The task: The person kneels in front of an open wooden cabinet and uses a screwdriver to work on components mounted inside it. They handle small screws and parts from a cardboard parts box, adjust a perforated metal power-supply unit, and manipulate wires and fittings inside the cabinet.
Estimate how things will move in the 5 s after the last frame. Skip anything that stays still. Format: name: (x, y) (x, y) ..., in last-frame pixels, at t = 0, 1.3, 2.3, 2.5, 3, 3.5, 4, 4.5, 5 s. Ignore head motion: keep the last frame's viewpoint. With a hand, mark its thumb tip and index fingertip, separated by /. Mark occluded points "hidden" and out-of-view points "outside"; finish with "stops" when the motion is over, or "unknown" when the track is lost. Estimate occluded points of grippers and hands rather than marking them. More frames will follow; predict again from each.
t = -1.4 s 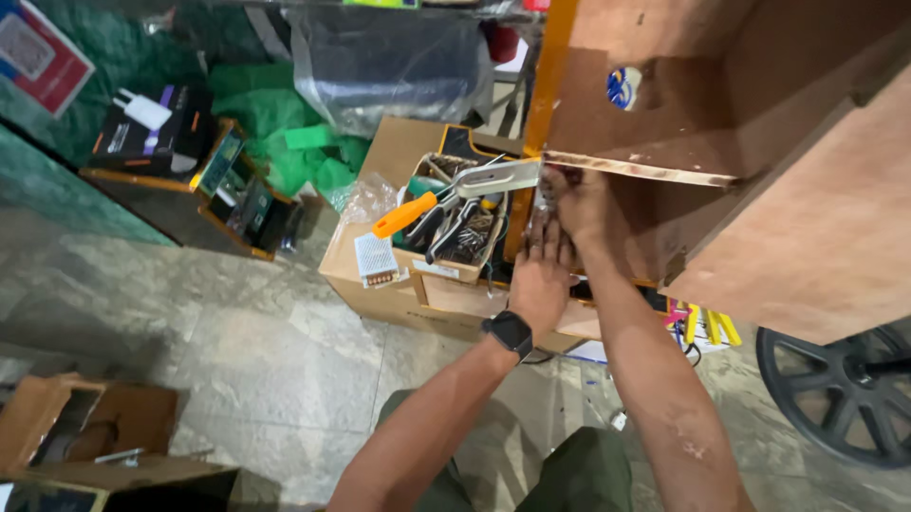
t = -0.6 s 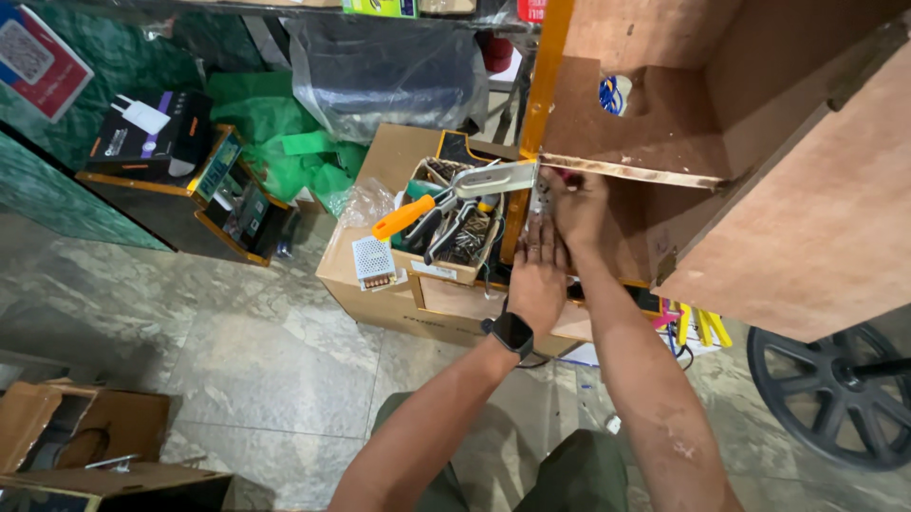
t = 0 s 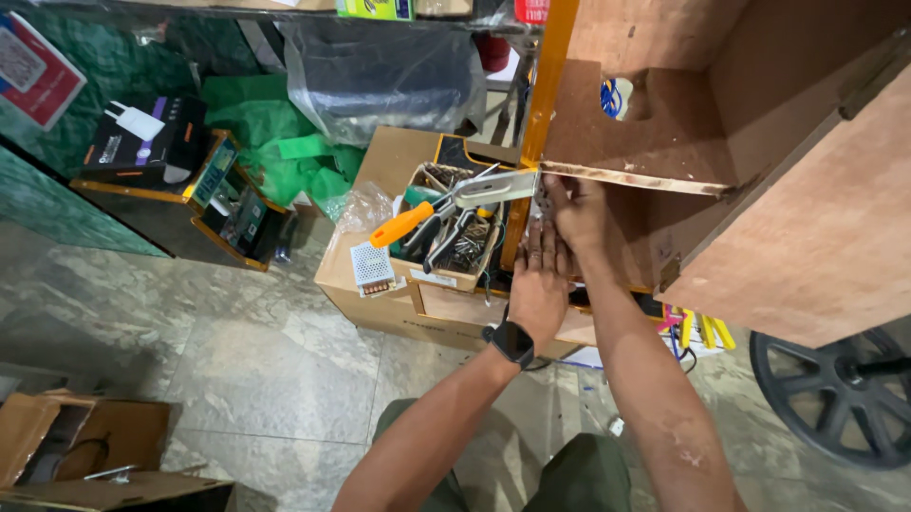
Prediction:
right hand: (548, 177)/(553, 168) (553, 172)/(552, 167) (542, 179)/(547, 166) (545, 180)/(551, 163) (542, 179)/(551, 172) (541, 180)/(551, 166) (549, 188)/(565, 165) (555, 194)/(565, 174) (550, 198)/(563, 176)

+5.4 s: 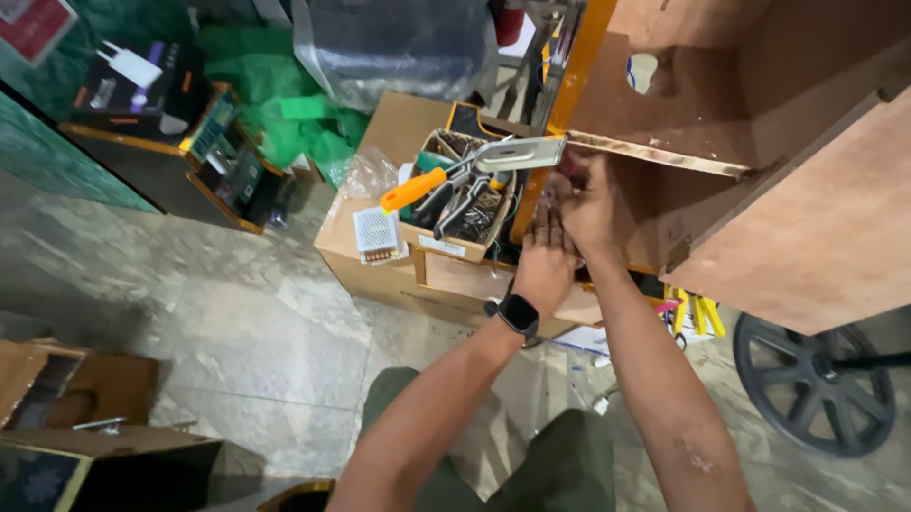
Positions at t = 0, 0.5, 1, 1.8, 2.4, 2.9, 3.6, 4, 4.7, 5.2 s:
short red-handled screwdriver: (572, 165) (608, 185) (604, 183) (601, 180) (605, 221) (485, 215) (534, 235) (538, 256) (539, 261) (525, 252)
bunch of pliers and orange-handled file: (438, 189) (438, 189) (438, 189) (472, 164) (421, 145) (349, 204) (360, 220) (362, 221) (324, 212) (324, 212)
green tape roll: hidden hidden hidden hidden hidden (418, 209) (418, 209) (418, 209) (417, 222) (412, 184)
left hand: (573, 255)/(563, 218) (570, 252)/(565, 212) (492, 207)/(491, 207) (472, 204)/(459, 169) (446, 160)/(416, 120) (367, 224)/(345, 207) (373, 237)/(356, 221) (376, 228)/(365, 222) (435, 230)/(436, 191) (429, 201)/(420, 187)
right hand: (558, 176)/(575, 159) (590, 189)/(601, 182) (587, 186)/(597, 180) (582, 183)/(593, 176) (585, 206)/(604, 212) (474, 216)/(479, 199) (516, 240)/(529, 218) (522, 259)/(533, 243) (525, 264)/(540, 245) (516, 251)/(519, 241)

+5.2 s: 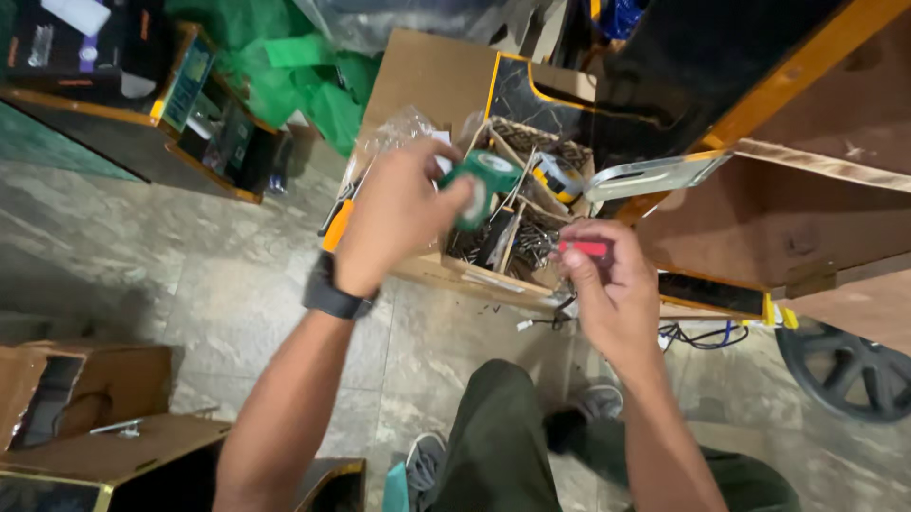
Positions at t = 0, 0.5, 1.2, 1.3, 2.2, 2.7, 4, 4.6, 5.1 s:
short red-handled screwdriver: (584, 249) (584, 234) (589, 268) (583, 263) (554, 234) (553, 224) (562, 231) (566, 238) (556, 238)
green tape roll: (467, 198) (409, 207) (430, 183) (415, 165) hidden hidden hidden (452, 178) (443, 160)
left hand: (466, 185)/(452, 165) (444, 171)/(435, 181) (480, 172)/(468, 169) (464, 162)/(452, 159) (495, 231)/(486, 226) (483, 207)/(473, 212) (517, 223)/(523, 211) (473, 155)/(474, 122) (461, 138)/(460, 123)
right hand: (572, 248)/(575, 234) (566, 236)/(571, 214) (565, 268)/(569, 246) (561, 261)/(560, 249) (535, 234)/(534, 218) (536, 225)/(537, 210) (528, 224)/(532, 210) (539, 226)/(545, 217) (522, 234)/(528, 221)

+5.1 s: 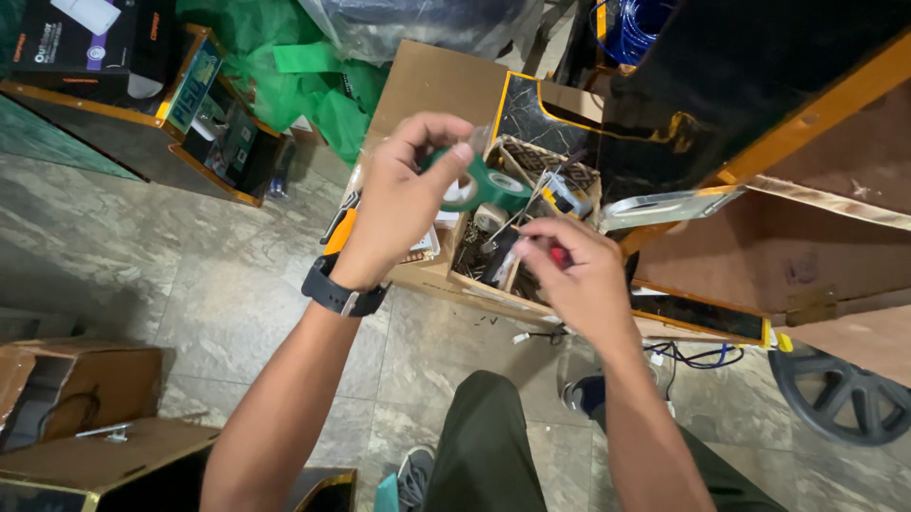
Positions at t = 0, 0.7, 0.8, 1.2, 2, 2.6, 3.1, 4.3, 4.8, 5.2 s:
short red-handled screwdriver: (558, 256) (570, 252) (571, 249) (589, 248) (579, 260) (579, 256) (572, 232) (551, 237) (564, 233) (562, 234)
green tape roll: (453, 178) (486, 234) (485, 233) (527, 202) (562, 219) stops
perforated metal power supply: (423, 245) (423, 245) (423, 245) (423, 245) (423, 245) (423, 245) hidden hidden (418, 208) (412, 200)
small screw: hidden hidden hidden hidden hidden hidden (486, 199) (504, 215) (518, 221) (521, 213)
left hand: (468, 154)/(468, 139) (495, 224)/(502, 202) (490, 223)/(494, 200) (515, 185)/(509, 167) (463, 224)/(466, 228) (476, 228)/(475, 230) (488, 201)/(484, 196) (498, 216)/(503, 226) (442, 210)/(380, 189) (434, 215)/(385, 166)
right hand: (525, 250)/(531, 238) (558, 264)/(561, 235) (558, 260)/(563, 236) (577, 255)/(568, 226) (562, 252)/(559, 222) (557, 251)/(555, 223) (548, 238)/(566, 207) (511, 223)/(513, 211) (536, 215)/(533, 215) (531, 221)/(529, 212)

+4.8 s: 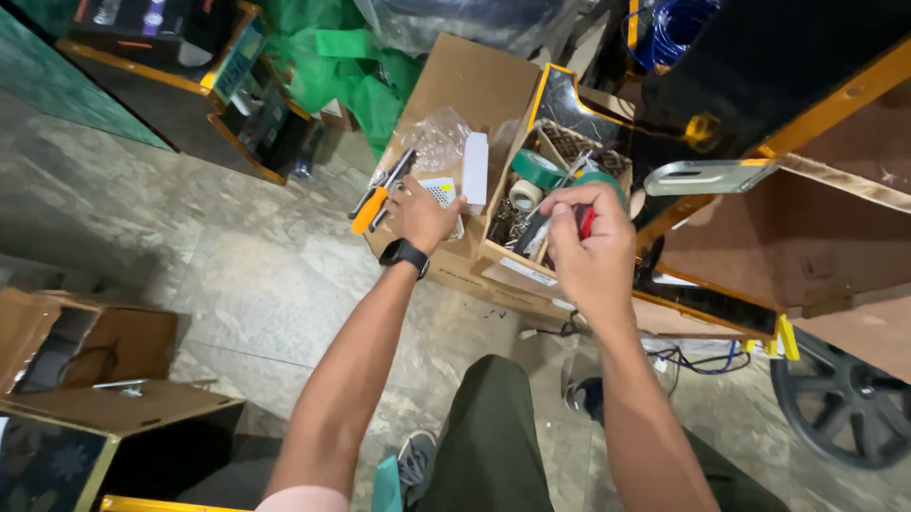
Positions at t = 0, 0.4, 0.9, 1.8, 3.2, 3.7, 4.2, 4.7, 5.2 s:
short red-handled screwdriver: (587, 222) (583, 223) (583, 202) (610, 203) (615, 236) (615, 260) (708, 258) (749, 210) (731, 208)
perforated metal power supply: (438, 196) (437, 185) (478, 228) (484, 235) (443, 212) (436, 216) stops
small screw: (542, 208) (545, 201) (523, 187) (554, 195) hidden (575, 244) (673, 277) (689, 203) (680, 211)
left hand: (460, 202)/(402, 177) (455, 204)/(412, 152) (473, 268)/(467, 172) (470, 279)/(481, 185) (460, 173)/(457, 163) (565, 250)/(577, 231) (663, 293)/(669, 273) (672, 208)/(666, 184) (669, 216)/(657, 197)
right hand: (560, 203)/(558, 203) (555, 209)/(553, 201) (538, 190)/(553, 176) (572, 186)/(592, 181) (580, 224)/(583, 209) (575, 245)/(597, 223) (683, 266)/(717, 236) (729, 217)/(777, 201) (712, 216)/(753, 194)

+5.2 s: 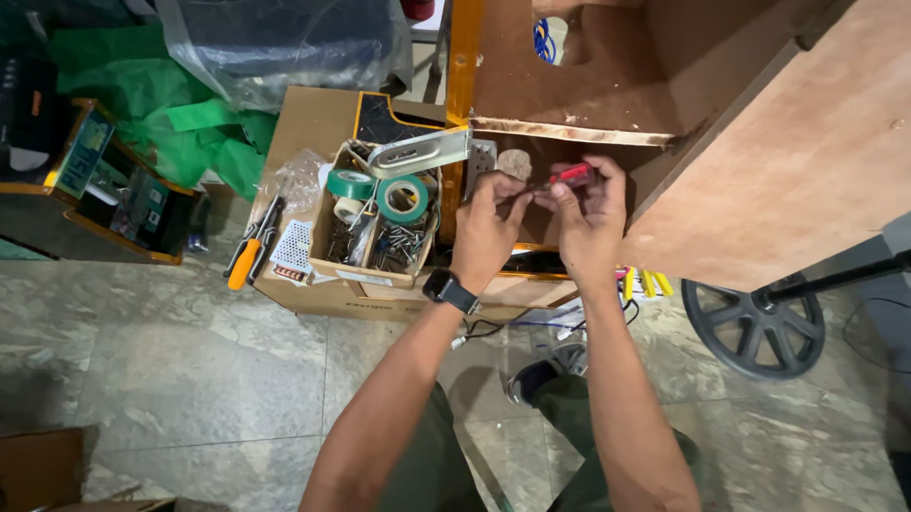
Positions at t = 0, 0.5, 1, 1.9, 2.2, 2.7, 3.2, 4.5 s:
left hand: (526, 196)/(510, 182) (525, 200)/(511, 181) (531, 250)/(529, 240) (536, 223)/(541, 181) (527, 133)/(528, 137) (547, 145)/(553, 143) (538, 136)/(552, 147) (516, 149)/(513, 141)
right hand: (559, 186)/(583, 159) (564, 178)/(588, 148) (548, 146)/(543, 142) (540, 138)/(546, 136) (536, 129)/(552, 113) (546, 133)/(550, 125) (547, 134)/(547, 121) (537, 139)/(536, 129)

